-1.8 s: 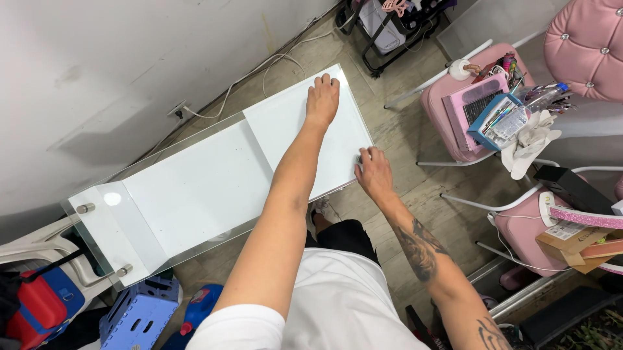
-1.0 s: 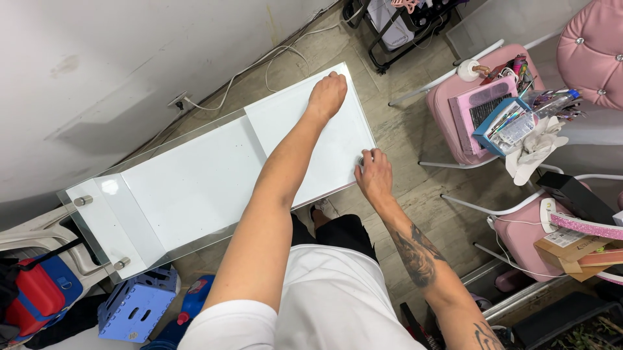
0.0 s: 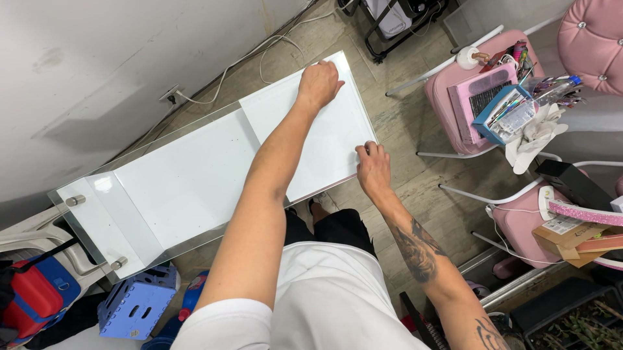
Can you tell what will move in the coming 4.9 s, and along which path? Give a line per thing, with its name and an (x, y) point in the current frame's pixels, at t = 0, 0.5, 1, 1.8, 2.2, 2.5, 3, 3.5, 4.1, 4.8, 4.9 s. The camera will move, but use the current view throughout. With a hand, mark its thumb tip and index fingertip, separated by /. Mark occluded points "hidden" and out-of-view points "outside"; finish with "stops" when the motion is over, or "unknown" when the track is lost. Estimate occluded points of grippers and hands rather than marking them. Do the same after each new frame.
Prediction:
silver metal screw cap: (366, 148) (367, 153) (388, 162) (386, 167) (385, 170) (387, 170) (391, 173) (384, 172) (361, 181) (364, 224) (354, 228)
silver metal screw cap: hidden hidden hidden hidden hidden hidden hidden (332, 93) (281, 178) (294, 249) (289, 250)
left hand: (344, 82)/(328, 73) (332, 79)/(332, 76) (324, 78)/(332, 79) (334, 73)/(329, 83) (320, 81)/(332, 80) (336, 70)/(324, 79) (331, 77)/(323, 80) (328, 85)/(340, 83) (286, 175)/(297, 165) (297, 252)/(308, 242) (292, 255)/(299, 241)
right hand: (365, 164)/(358, 151) (366, 159)/(366, 153) (388, 162)/(388, 155) (385, 169)/(385, 162) (385, 171)/(385, 164) (386, 172)/(386, 165) (391, 174)/(391, 167) (384, 175)/(382, 164) (360, 190)/(359, 169) (366, 223)/(361, 211) (355, 227)/(349, 217)

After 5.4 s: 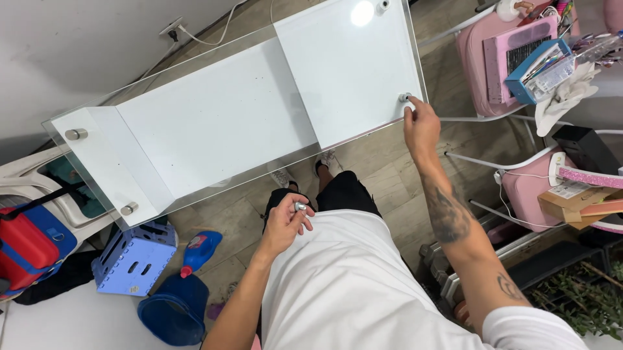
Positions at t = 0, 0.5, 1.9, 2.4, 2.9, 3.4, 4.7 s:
silver metal screw cap: hidden hidden (346, 187) (303, 227) (268, 242) (263, 233) (268, 130)
silver metal screw cap: (300, 207) (297, 204) (288, 205) (268, 255) (235, 262) hidden (233, 148)
left hand: (302, 211)/(307, 203) (299, 210)/(303, 202) (310, 193)/(315, 192) (297, 247)/(295, 244) (255, 255)/(256, 254) (251, 243)/(250, 242) (232, 150)/(232, 145)
right hand: (407, 108)/(409, 98) (405, 105)/(406, 102) (354, 194)/(333, 172) (310, 215)/(309, 206) (276, 228)/(276, 225) (274, 230)/(275, 222) (273, 128)/(271, 128)

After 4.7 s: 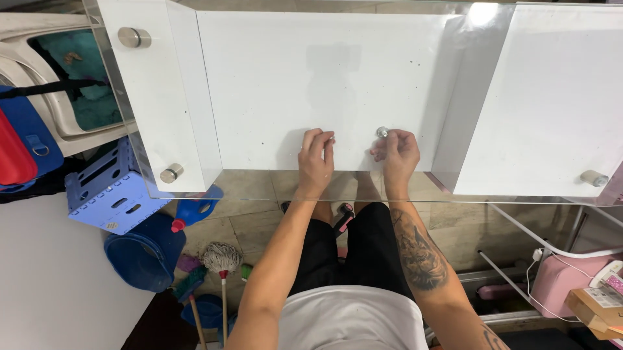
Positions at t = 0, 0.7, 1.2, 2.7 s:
silver metal screw cap: (383, 133) (388, 137) (435, 231) outside
silver metal screw cap: (331, 139) (334, 133) (384, 213) outside
left hand: (329, 140)/(331, 135) (338, 134)/(333, 130) (387, 216)/(384, 214) outside
right hand: (393, 134)/(389, 132) (387, 140)/(391, 136) (433, 235)/(436, 230) outside

